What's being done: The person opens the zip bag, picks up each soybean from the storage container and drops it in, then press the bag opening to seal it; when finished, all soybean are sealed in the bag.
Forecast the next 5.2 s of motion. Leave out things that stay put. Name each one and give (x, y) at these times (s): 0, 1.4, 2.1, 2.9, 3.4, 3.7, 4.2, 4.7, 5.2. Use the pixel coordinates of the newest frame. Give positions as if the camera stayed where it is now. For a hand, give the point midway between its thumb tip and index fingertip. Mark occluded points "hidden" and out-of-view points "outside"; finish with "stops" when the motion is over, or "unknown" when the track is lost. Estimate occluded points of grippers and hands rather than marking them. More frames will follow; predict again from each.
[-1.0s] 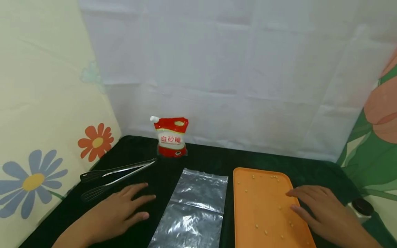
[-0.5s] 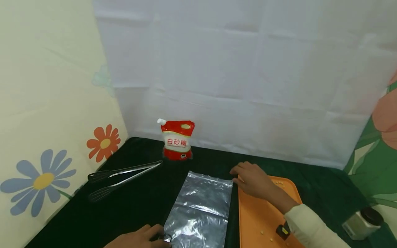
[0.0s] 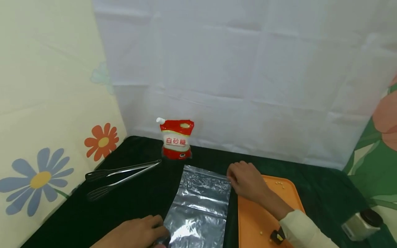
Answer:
clear plastic zip bag: (200, 208) (198, 220) (196, 230) (189, 224) (205, 224) (199, 223) (195, 219) (196, 220) (203, 221)
right hand: (215, 176) (201, 199) (197, 210) (189, 241) (203, 207) (203, 206) (207, 202) (210, 200) (218, 193)

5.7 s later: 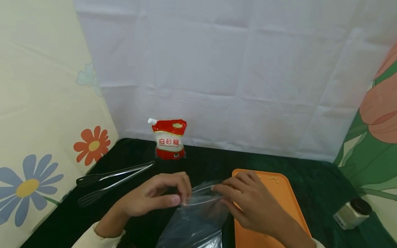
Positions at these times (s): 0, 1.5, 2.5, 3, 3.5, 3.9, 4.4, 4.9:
small yellow soybean: (277, 181) hidden (276, 181) (241, 173) (234, 176) hidden hidden hidden
small yellow soybean: (245, 192) (245, 192) (245, 192) (245, 192) (245, 192) (245, 192) (245, 193) (232, 178)
right hand: (204, 194) (258, 176) (261, 179) (231, 172) (223, 175) (231, 185) (231, 191) (221, 178)

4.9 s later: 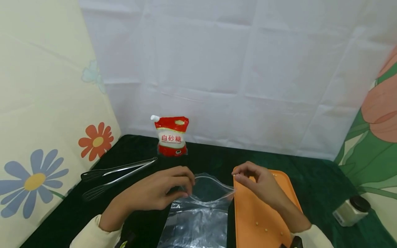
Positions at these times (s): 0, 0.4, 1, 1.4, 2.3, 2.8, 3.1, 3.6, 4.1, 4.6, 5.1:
small yellow soybean: (257, 223) (257, 223) (256, 222) (256, 221) (228, 185) hidden hidden hidden hidden hidden hidden
small yellow soybean: (265, 230) (265, 230) (265, 230) (265, 230) (265, 230) (265, 230) (265, 230) (266, 229) (261, 226) (230, 187) hidden
right hand: (222, 174) (218, 178) (243, 218) (242, 219) (218, 182) (234, 200) (247, 224) (250, 227) (247, 221) (221, 185) (225, 183)

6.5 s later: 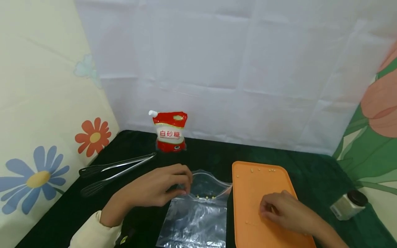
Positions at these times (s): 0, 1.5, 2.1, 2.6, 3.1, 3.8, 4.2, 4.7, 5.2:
small yellow soybean: (247, 223) (239, 234) hidden hidden hidden hidden (233, 220) (221, 183) hidden
right hand: (246, 212) (226, 226) (224, 237) (229, 246) outside outside (221, 218) (211, 183) (259, 190)

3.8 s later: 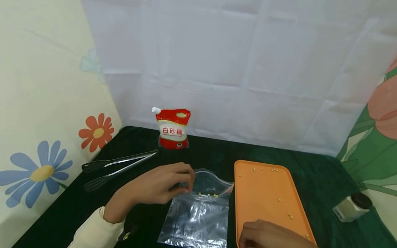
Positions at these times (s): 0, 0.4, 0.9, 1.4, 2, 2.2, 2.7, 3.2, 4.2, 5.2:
small yellow soybean: hidden (235, 219) (224, 182) hidden hidden hidden hidden hidden hidden hidden
small yellow soybean: (279, 200) (279, 200) (279, 200) (279, 200) (277, 199) (262, 190) (225, 182) hidden hidden hidden
small yellow soybean: (289, 214) (289, 214) (289, 214) (289, 214) (289, 214) (289, 214) (289, 214) (289, 214) (286, 212) (257, 208)
right hand: outside (222, 217) (213, 182) (261, 190) (260, 196) (249, 188) (215, 180) (235, 180) (273, 212) (242, 207)

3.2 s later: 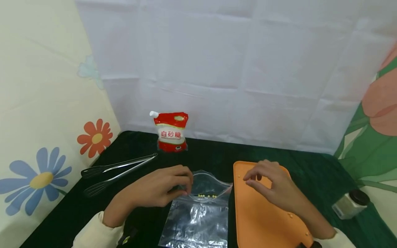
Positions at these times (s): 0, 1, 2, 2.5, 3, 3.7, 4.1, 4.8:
small yellow soybean: (289, 214) (285, 211) (256, 208) (251, 213) (243, 217) (244, 217) (233, 187) hidden
right hand: (234, 180) (272, 211) (241, 207) (237, 208) (229, 215) (230, 214) (223, 187) (235, 173)

